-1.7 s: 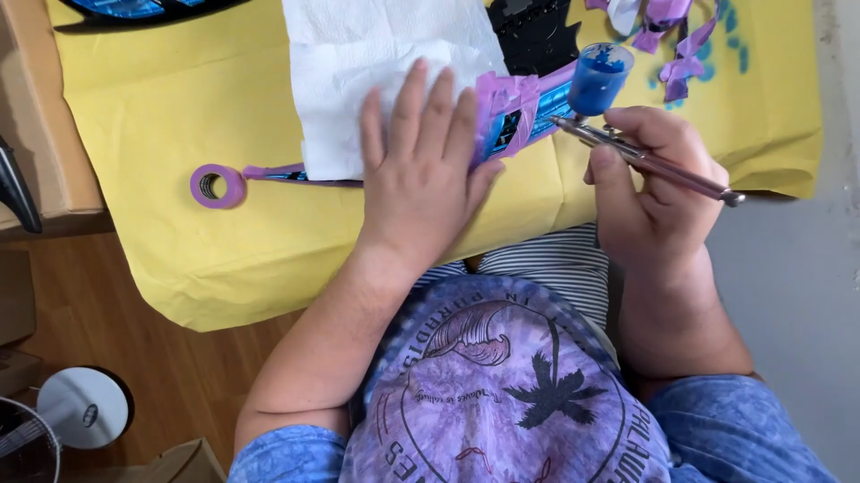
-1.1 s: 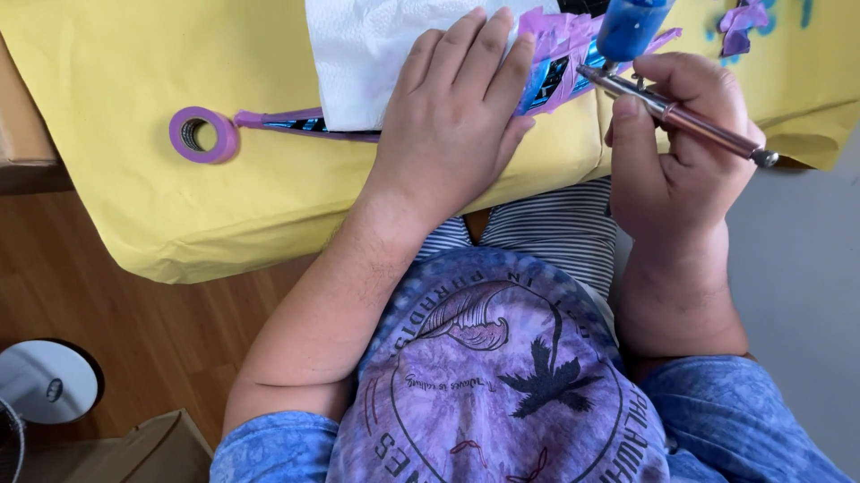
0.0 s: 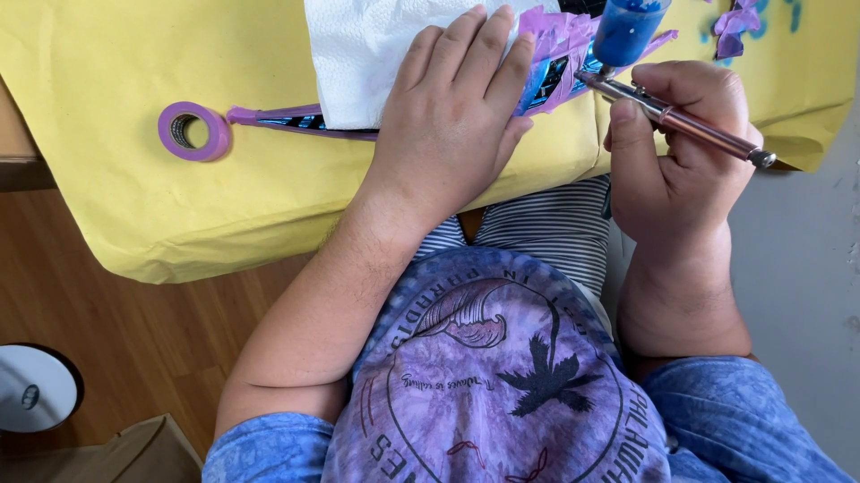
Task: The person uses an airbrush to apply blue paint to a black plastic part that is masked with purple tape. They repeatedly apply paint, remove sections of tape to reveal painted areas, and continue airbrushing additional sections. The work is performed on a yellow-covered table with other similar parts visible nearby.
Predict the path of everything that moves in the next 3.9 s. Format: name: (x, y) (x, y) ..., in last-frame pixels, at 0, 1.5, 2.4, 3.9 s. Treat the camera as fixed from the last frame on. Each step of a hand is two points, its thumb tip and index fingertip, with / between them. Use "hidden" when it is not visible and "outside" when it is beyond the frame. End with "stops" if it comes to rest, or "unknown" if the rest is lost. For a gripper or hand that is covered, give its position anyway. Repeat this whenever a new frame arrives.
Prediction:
airbrush with blue paint cup: (653, 109) (639, 121) stops
right hand: (629, 96)/(644, 82) (615, 111)/(629, 94) (617, 119)/(636, 103) (614, 115)/(632, 102)

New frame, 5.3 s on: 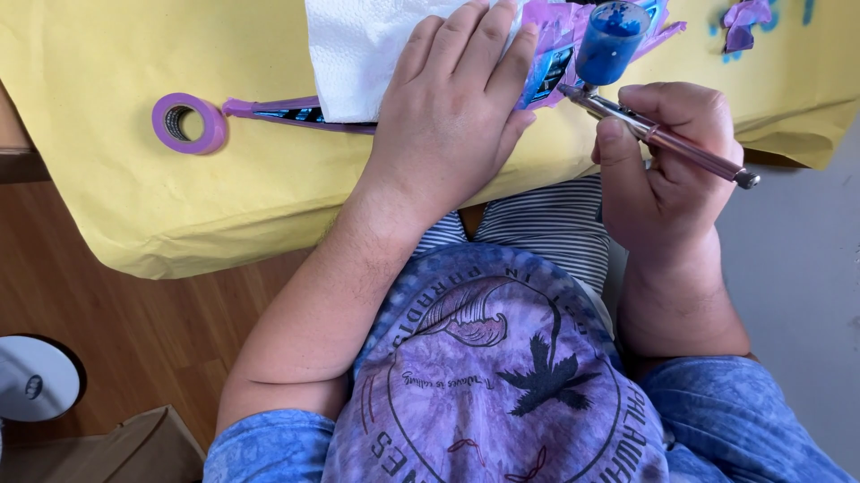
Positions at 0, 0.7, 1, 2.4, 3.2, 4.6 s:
airbrush with blue paint cup: (638, 125) (646, 122) (633, 126) (663, 108) (653, 122) (619, 143)
right hand: (614, 116)/(631, 103) (624, 111)/(640, 98) (608, 116)/(625, 101) (641, 96)/(659, 83) (631, 111)/(648, 88) (596, 138)/(614, 114)

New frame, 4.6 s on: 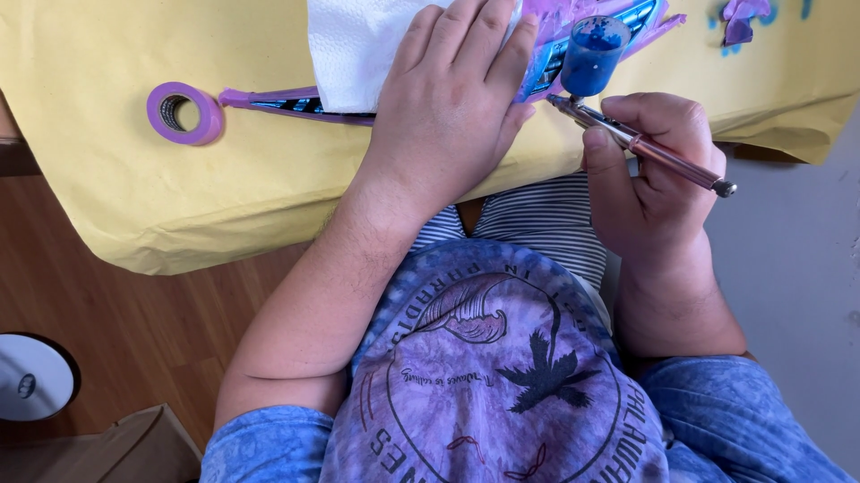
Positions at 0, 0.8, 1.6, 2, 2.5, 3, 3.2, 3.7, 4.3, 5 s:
airbrush with blue paint cup: (622, 136) (615, 139) (683, 120) (714, 107) (723, 96) (721, 72) (723, 57) (674, 46) stops
black plastic part masked with purple tape and paper towel: (535, 56) (532, 58) (525, 59) (541, 45) (524, 17) outside outside outside stops
left hand: (533, 103)/(531, 20) (530, 103)/(529, 21) (464, 143)/(437, 36) (505, 142)/(458, 54) (504, 138)/(438, 52) (513, 101)/(443, 10) (522, 97)/(455, 8) (523, 108)/(452, 14) stops
right hand: (599, 130)/(617, 106) (593, 134)/(610, 110) (662, 109)/(686, 77) (692, 96)/(714, 68) (700, 84)/(720, 59) (696, 67)/(720, 33) (699, 52)/(721, 18) (651, 45)/(665, 14) stops

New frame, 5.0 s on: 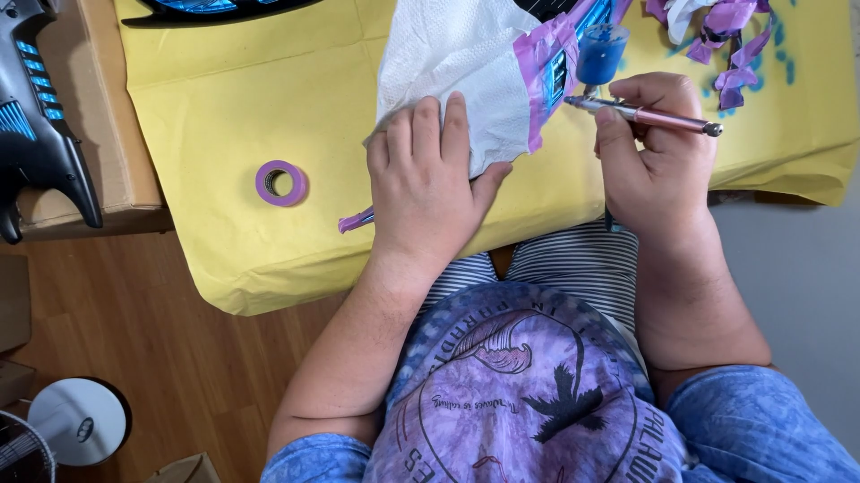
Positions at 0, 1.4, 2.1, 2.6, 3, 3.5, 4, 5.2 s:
airbrush with blue paint cup: (626, 111) (607, 131) (600, 127) (605, 127) (605, 131) (614, 126) (611, 127) (622, 115)
black plastic part masked with purple tape and paper towel: (521, 81) (512, 103) stops
left hand: (510, 163)/(453, 100) (523, 149)/(496, 82) stops
right hand: (608, 110)/(618, 95) (588, 131)/(597, 106) (585, 126)/(596, 107) (588, 126)/(599, 108) (588, 128)/(600, 113) (596, 126)/(610, 107) (591, 126)/(604, 108) (604, 113)/(615, 96)

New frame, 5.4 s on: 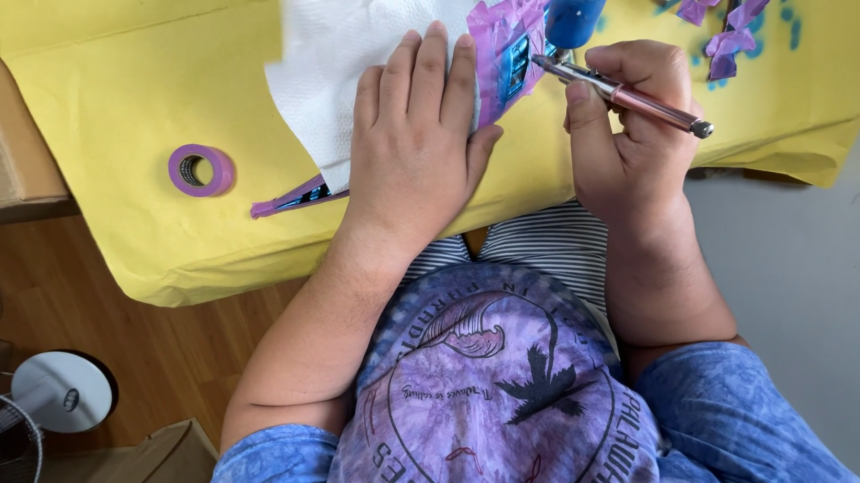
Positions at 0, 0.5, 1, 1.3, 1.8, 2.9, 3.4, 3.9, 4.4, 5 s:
airbrush with blue paint cup: (605, 87) (600, 90) (599, 91) (603, 92) (598, 99) (606, 86) (594, 105) (593, 103) (647, 114) (652, 112)
left hand: (497, 124)/(463, 43) (496, 123)/(462, 42) (495, 123)/(463, 40) (496, 123)/(462, 42) (496, 122)/(463, 41) (496, 124)/(463, 44) (494, 124)/(462, 42) (497, 120)/(464, 39) (507, 129)/(472, 45) (496, 173)/(466, 88)
right hand: (583, 84)/(595, 64) (579, 86)/(593, 65) (576, 86)/(591, 67) (581, 86)/(597, 70) (577, 95)/(591, 75) (586, 79)/(600, 64) (574, 104)/(589, 80) (573, 103)/(587, 80) (631, 108)/(645, 82) (634, 109)/(643, 85)

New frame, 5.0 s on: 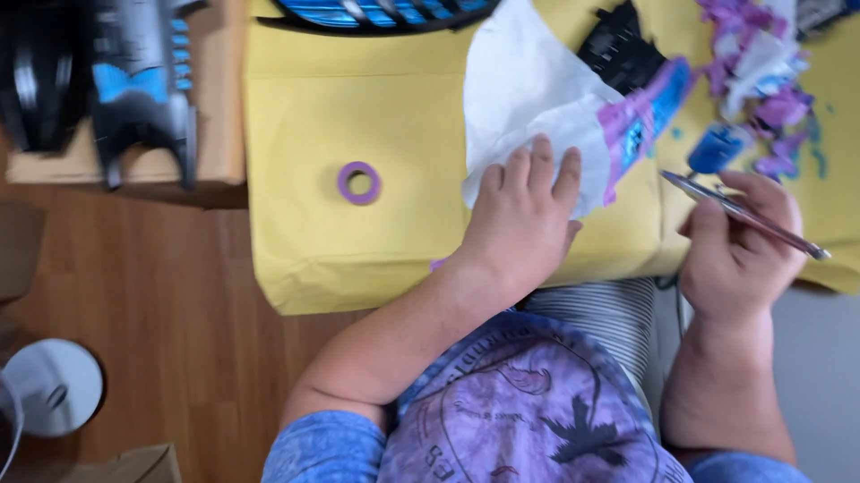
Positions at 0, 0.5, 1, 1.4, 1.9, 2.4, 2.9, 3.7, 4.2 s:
airbrush with blue paint cup: (728, 204) (748, 173) (758, 175) (732, 164) (728, 156) (730, 163) (728, 173) (783, 210) (713, 227)
black plastic part masked with purple tape and paper towel: (599, 137) (633, 132) (631, 133) (626, 144) (628, 148) (630, 150) (631, 146) (616, 122) (574, 157)
left hand: (574, 225)/(572, 150) (581, 198)/(603, 155) (572, 188)/(596, 145) (571, 196)/(594, 155) (578, 193)/(595, 159) (579, 189)/(595, 158) (578, 184)/(594, 153) (565, 205)/(576, 139) (510, 228)/(526, 166)
right hand: (712, 198)/(724, 180) (731, 166)/(750, 148) (743, 168)/(758, 154) (715, 160)/(731, 140) (716, 151)/(726, 146) (718, 156)/(729, 155) (715, 164)/(728, 160) (774, 204)/(796, 189) (700, 220)/(716, 205)

